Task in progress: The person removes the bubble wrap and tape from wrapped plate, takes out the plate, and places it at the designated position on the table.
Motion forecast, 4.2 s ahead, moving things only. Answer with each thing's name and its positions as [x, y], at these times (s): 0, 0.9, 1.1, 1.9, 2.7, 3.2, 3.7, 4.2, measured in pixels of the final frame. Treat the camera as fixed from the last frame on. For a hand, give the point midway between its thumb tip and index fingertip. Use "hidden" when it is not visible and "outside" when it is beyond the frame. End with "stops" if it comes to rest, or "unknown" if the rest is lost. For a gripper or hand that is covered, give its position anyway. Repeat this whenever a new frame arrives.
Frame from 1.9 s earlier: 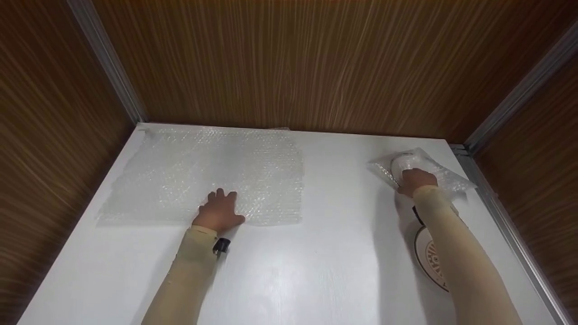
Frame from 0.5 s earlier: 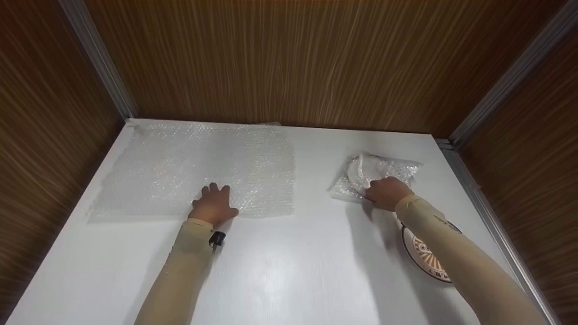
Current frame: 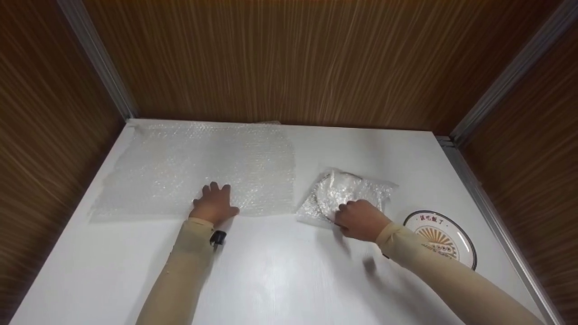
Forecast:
small round plate with red characters and dark dots: [341, 198] [332, 212] [329, 215] [313, 238] [301, 258] stops
clear bubble wrap sheet with taped corner: [345, 200] [336, 217] [332, 223] [311, 243] [303, 263] stops
left hand: [237, 197] [237, 196] [238, 195] [238, 195] [239, 195] [261, 195] [296, 220] [314, 254]
right hand: [351, 222] [357, 211] [354, 223] [333, 264] [328, 249] [326, 229] [325, 229] [332, 245]

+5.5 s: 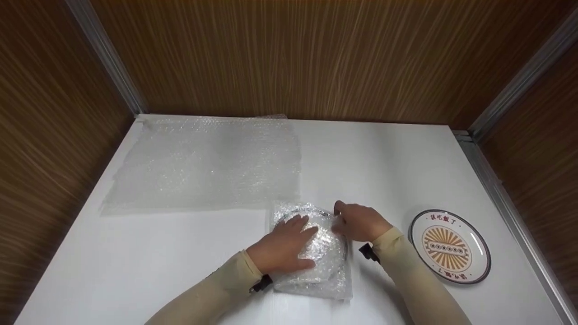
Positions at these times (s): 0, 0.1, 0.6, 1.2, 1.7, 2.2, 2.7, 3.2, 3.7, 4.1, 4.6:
small round plate with red characters and dark dots: [311, 245] [311, 241] [309, 233] stops
clear bubble wrap sheet with taped corner: [311, 250] [311, 246] [309, 239] [308, 239] [309, 238] [308, 240] [309, 240] stops
left hand: [321, 245] [323, 242] [322, 235] [322, 235] [319, 232] [311, 226] [320, 226] [332, 228] [343, 231] [348, 230] [350, 225]
right hand: [340, 221] [340, 217] [339, 213] [347, 239] [342, 233] [350, 229] stops

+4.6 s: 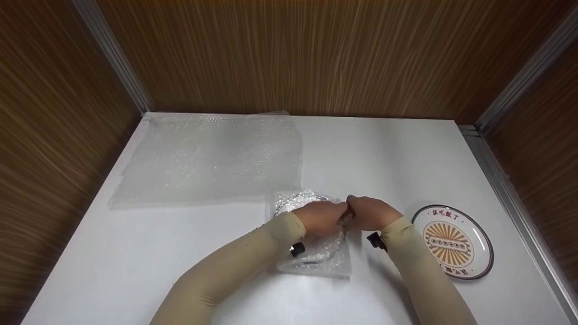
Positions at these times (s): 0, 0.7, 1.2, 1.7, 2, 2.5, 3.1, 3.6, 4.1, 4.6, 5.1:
clear bubble wrap sheet with taped corner: [312, 235] [310, 235] [310, 235] [309, 235] [309, 235] [308, 235] [304, 233] [299, 231] [289, 230] [286, 229] [281, 230]
left hand: [350, 220] [345, 225] [347, 223] [349, 222] [343, 223] [337, 211] [298, 190] [267, 178] [242, 177] [226, 180] [210, 189]
right hand: [350, 219] [350, 222] [352, 220] [349, 217] [351, 221] [345, 215] [322, 224] [322, 226] [326, 229] stops

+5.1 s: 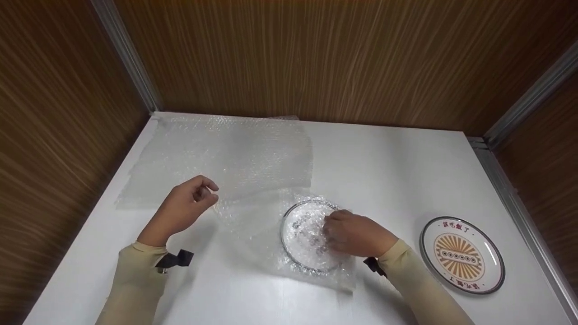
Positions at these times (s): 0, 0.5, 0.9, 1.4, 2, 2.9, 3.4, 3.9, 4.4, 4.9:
left hand: [222, 192] [211, 205] [208, 209] [206, 219] [206, 238] [199, 230] [269, 218] [309, 236] stops
right hand: [337, 236] [339, 234] [339, 233] [335, 246] [340, 247] [333, 253] [328, 251] [331, 240] stops

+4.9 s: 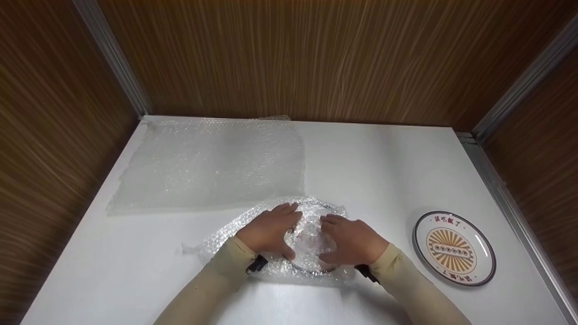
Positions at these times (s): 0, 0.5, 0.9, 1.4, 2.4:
right hand: [326, 239] [325, 233] [327, 219] [335, 218] unknown

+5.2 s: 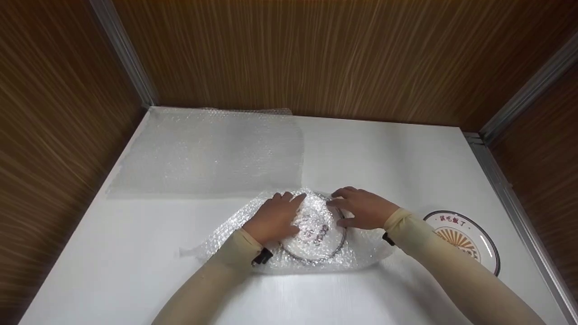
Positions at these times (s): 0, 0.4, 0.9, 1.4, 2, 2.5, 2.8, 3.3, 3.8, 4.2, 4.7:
clear bubble wrap sheet with taped corner: [303, 233] [304, 237] [302, 241] [300, 248] [298, 250] [293, 251] [291, 250] [291, 249] [295, 248] [298, 248] [293, 251]
left hand: [306, 209] [306, 198] [317, 221] [329, 269] [315, 286] [288, 297] [278, 295] [256, 287] [238, 277] [240, 271] [250, 249]
right hand: [337, 213] [337, 210] [330, 216] [324, 223] [323, 221] [322, 222] [323, 223] [323, 223] [327, 226] stops

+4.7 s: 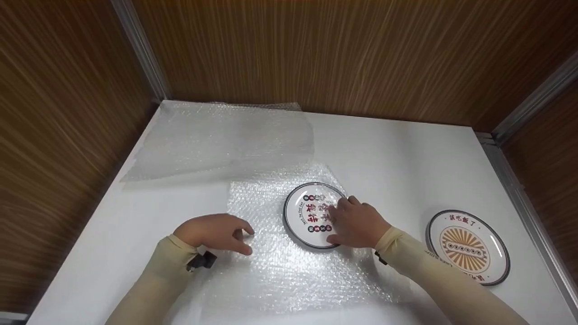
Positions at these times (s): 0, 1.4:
left hand: [258, 242] [286, 223]
right hand: [335, 226] [345, 216]

